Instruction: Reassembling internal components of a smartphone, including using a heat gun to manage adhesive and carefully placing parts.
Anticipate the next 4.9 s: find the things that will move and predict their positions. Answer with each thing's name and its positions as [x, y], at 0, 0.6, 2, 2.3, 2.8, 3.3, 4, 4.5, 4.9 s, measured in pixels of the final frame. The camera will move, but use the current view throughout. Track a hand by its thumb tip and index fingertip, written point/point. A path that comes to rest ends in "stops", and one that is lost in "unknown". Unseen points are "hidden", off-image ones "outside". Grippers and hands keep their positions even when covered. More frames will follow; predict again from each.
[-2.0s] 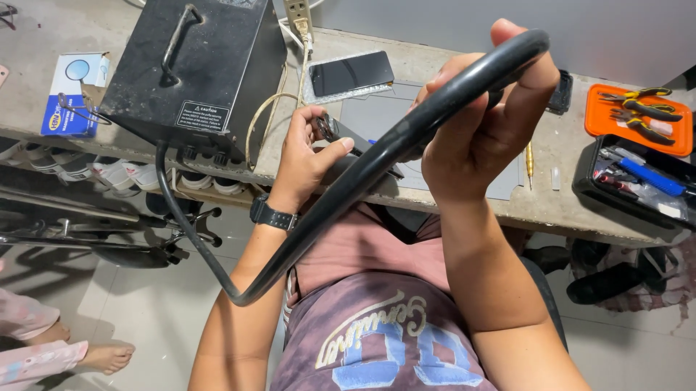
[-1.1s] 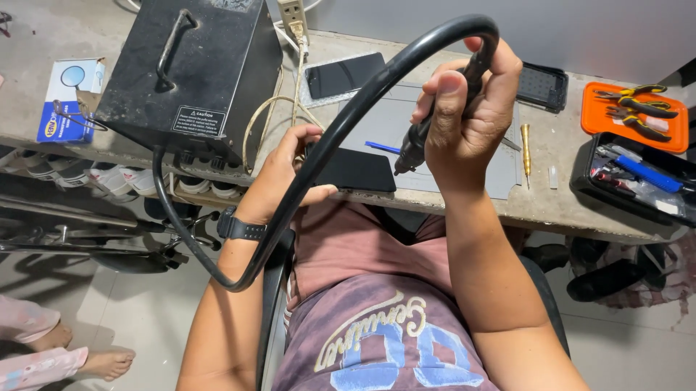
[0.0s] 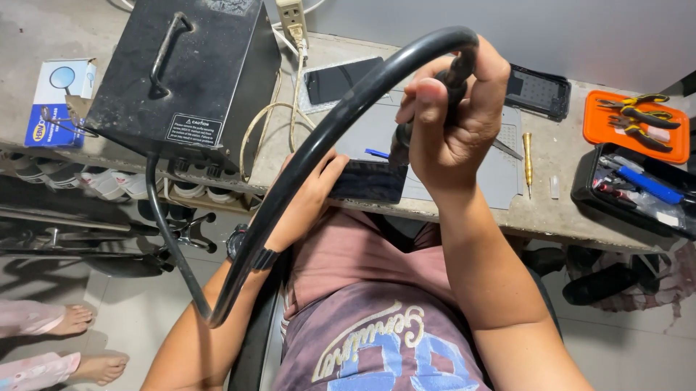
black hot air gun with hose: [426, 112] [451, 110] [525, 84] [539, 92] [538, 99] [545, 100] [548, 100] [545, 108] [535, 103]
black smartphone: [361, 180] [359, 173] [406, 148] [404, 148] [404, 147] [405, 147] [407, 146] stops
left hand: [318, 177]/[344, 161] [316, 174]/[333, 156] [380, 142]/[393, 137] [379, 146]/[394, 137] [382, 144]/[395, 134] [382, 139]/[393, 130] [387, 141]/[395, 129] [385, 134]/[393, 127] [372, 136]/[392, 127]
right hand: [432, 88]/[452, 43] [462, 88]/[485, 38] [538, 63]/[561, 18] [566, 63]/[593, 18] [567, 69]/[592, 25] [570, 74]/[600, 26] [580, 72]/[612, 27] [587, 76]/[611, 39] [579, 84]/[610, 53]

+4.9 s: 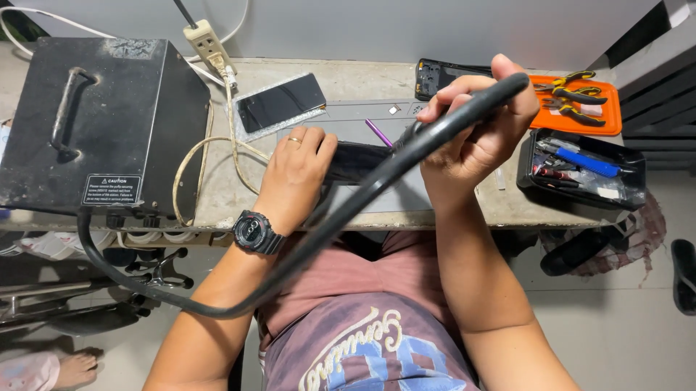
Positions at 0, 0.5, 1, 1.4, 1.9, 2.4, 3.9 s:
black hot air gun with hose: [435, 125] [413, 120] [431, 124] [437, 138] [425, 149] [422, 150] [430, 127]
left hand: [308, 161]/[326, 149] [303, 160]/[324, 151] [293, 167]/[322, 154] [290, 165]/[321, 155] [293, 164]/[321, 154] [306, 162]/[325, 148] [321, 157]/[339, 146]
right hand: [468, 104]/[494, 68] [446, 99]/[480, 63] [471, 101]/[501, 65] [464, 122]/[483, 92] [443, 143]/[460, 107] [436, 142]/[451, 105] [448, 102]/[473, 63]

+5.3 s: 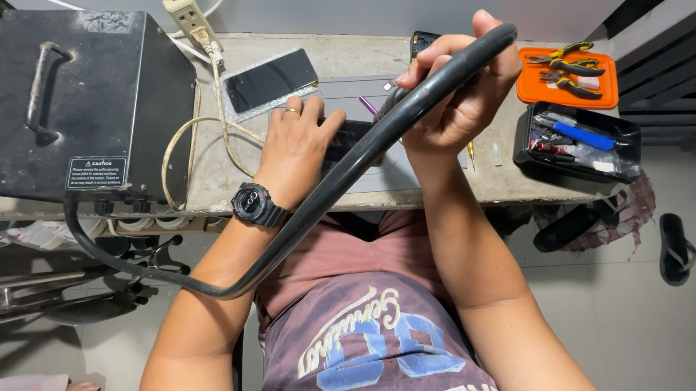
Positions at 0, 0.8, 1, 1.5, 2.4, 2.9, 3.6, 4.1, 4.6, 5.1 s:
black hot air gun with hose: [424, 96] [444, 99] [439, 94] [454, 95] [450, 104] [419, 122] [392, 127] [389, 128] [405, 125] [411, 118]
black smartphone: [343, 142] [346, 143] [344, 144] [343, 144] [344, 145] [337, 152] [332, 155] [331, 155] [336, 155] [338, 153]
left hand: [306, 136]/[333, 122] [304, 141]/[335, 125] [308, 138]/[336, 124] [312, 135]/[336, 124] [316, 142]/[328, 125] [310, 174]/[322, 132] [322, 186]/[326, 135] stops
right hand: [450, 60]/[479, 24] [477, 66]/[507, 24] [468, 64]/[499, 18] [478, 65]/[509, 20] [471, 80]/[498, 34] [434, 94]/[448, 65] [400, 102]/[415, 72] [398, 105]/[413, 76] [416, 101]/[432, 72] [424, 95]/[438, 65]

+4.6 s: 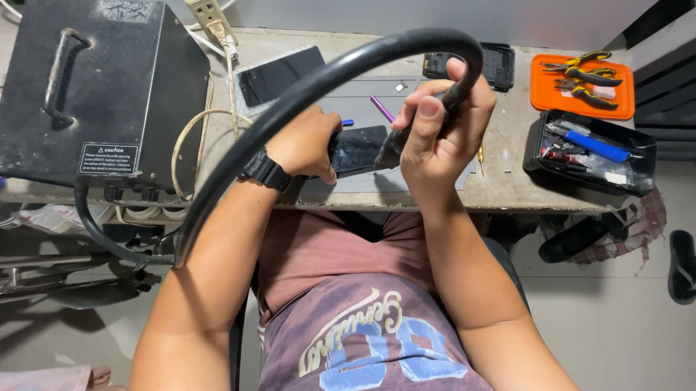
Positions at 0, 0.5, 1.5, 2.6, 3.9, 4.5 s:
black hot air gun with hose: [419, 125] [426, 118] [432, 117] [429, 86] [434, 84] [428, 94]
left hand: [332, 185]/[335, 138] [334, 187]/[337, 133] [332, 186]/[336, 134] [319, 153]/[337, 135] [315, 159]/[327, 147] [329, 175]/[322, 149]
right hand: [432, 101]/[449, 73] [440, 95]/[456, 66] [446, 89]/[462, 57] [445, 47]/[460, 16] [451, 47]/[456, 27] [442, 55]/[458, 24]

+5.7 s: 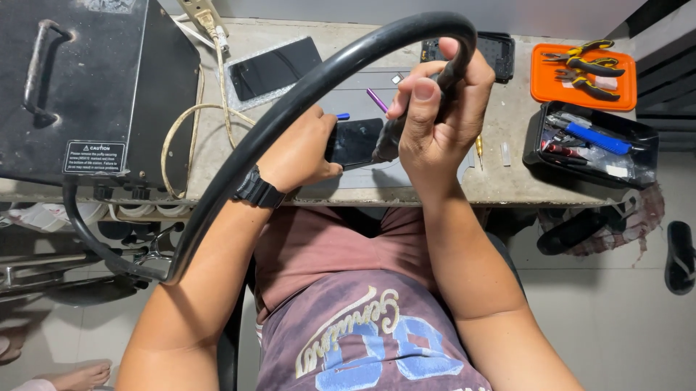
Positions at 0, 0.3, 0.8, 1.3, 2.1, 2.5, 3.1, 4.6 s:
black hot air gun with hose: [413, 114] [433, 107] [432, 107] [428, 97] [430, 95] [439, 89] [429, 67] [433, 52]
left hand: [340, 169]/[324, 139] [338, 167]/[322, 143] [337, 171]/[322, 141] [334, 169]/[320, 140] [334, 158]/[333, 121] [333, 157]/[332, 121] [333, 175]/[324, 136] [336, 177]/[331, 148]
right hand: [428, 83]/[443, 51] [450, 74]/[466, 43] [448, 69]/[464, 38] [447, 55]/[460, 25] [455, 44]/[472, 6] [462, 36]/[476, 2] [444, 22]/outside outside

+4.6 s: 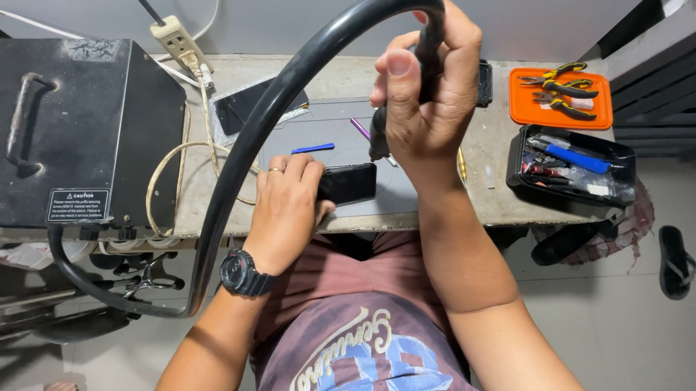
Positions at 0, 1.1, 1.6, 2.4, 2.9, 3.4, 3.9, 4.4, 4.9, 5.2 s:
black hot air gun with hose: [402, 103] [415, 120] [419, 126] [414, 130] [418, 135] [419, 124] [412, 124] [405, 118] [403, 115] [413, 133]
left hand: [323, 207]/[317, 181] [334, 183]/[317, 188] [343, 211]/[311, 182] [335, 214]/[315, 184] stops
right hand: [401, 53]/[420, 13] [426, 80]/[437, 45] [428, 87]/[440, 55] [426, 89]/[439, 64] [430, 90]/[441, 63] [434, 80]/[453, 49] [426, 76]/[444, 44] [416, 75]/[433, 44] [410, 70]/[425, 43] [422, 87]/[434, 58]

